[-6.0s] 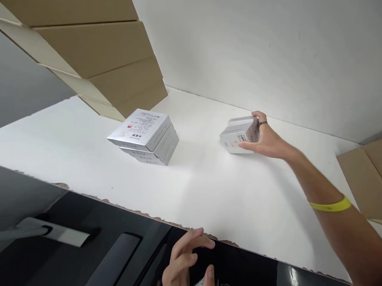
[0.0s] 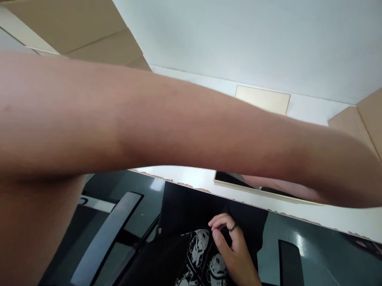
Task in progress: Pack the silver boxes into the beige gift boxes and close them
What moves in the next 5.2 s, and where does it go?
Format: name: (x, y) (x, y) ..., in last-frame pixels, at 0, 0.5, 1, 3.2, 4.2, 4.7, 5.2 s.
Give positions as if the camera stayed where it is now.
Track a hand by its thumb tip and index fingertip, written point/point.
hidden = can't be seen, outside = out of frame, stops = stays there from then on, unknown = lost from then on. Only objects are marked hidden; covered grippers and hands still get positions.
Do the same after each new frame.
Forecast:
stack of silver boxes: hidden hidden (143, 109) (140, 116) hidden hidden hidden
right hand: (215, 229)/(212, 231) (211, 228)/(208, 227) (219, 225)/(217, 223) unknown

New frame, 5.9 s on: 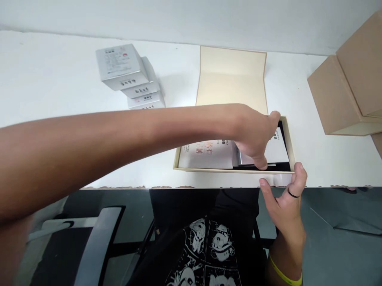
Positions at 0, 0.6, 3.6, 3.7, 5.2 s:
stack of silver boxes: (263, 149) (256, 154) hidden hidden hidden
stack of silver boxes: (207, 154) (215, 153) hidden hidden hidden
beige gift box with hinged lid: (234, 146) (234, 146) (241, 163) (245, 150) hidden
left hand: (263, 165)/(270, 122) (205, 177)/(219, 148) (138, 248)/(83, 174) (167, 206)/(142, 125) unknown
right hand: (259, 182)/(297, 164) (251, 175)/(234, 152) (275, 203)/(274, 212) (265, 192)/(267, 200) unknown

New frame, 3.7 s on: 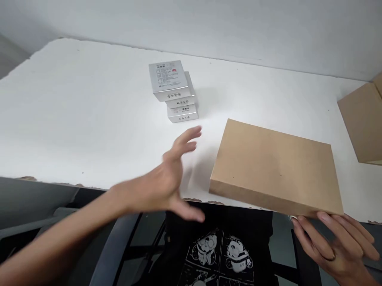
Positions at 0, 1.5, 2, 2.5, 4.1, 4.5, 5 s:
stack of silver boxes: (173, 90) (173, 90) (184, 90) (180, 95) (171, 116) (177, 119) (179, 129)
beige gift box with hinged lid: (276, 168) hidden (66, 67) stops

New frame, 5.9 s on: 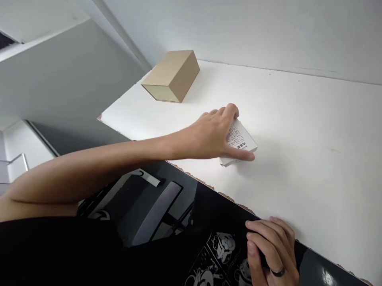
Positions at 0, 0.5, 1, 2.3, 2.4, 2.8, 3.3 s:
stack of silver boxes: (238, 142) (238, 143) (240, 141) (251, 154) (252, 155) (251, 155) (195, 126)
left hand: (251, 154)/(238, 123) (239, 155)/(240, 149) (245, 153)/(248, 143) (240, 183)/(247, 132) (239, 185)/(247, 134) (238, 183)/(248, 133) (190, 129)/(210, 128)
right hand: (256, 237)/(244, 240) (249, 190)/(252, 171) (235, 136)/(249, 146) (245, 181)/(272, 128) (245, 181)/(271, 129) (243, 181)/(260, 137) (185, 146)/(204, 149)

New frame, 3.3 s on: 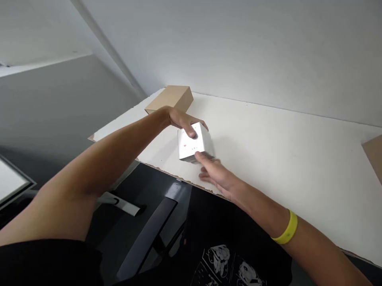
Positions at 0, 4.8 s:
stack of silver boxes: (195, 142) (196, 155)
right hand: (191, 155)/(202, 160) outside

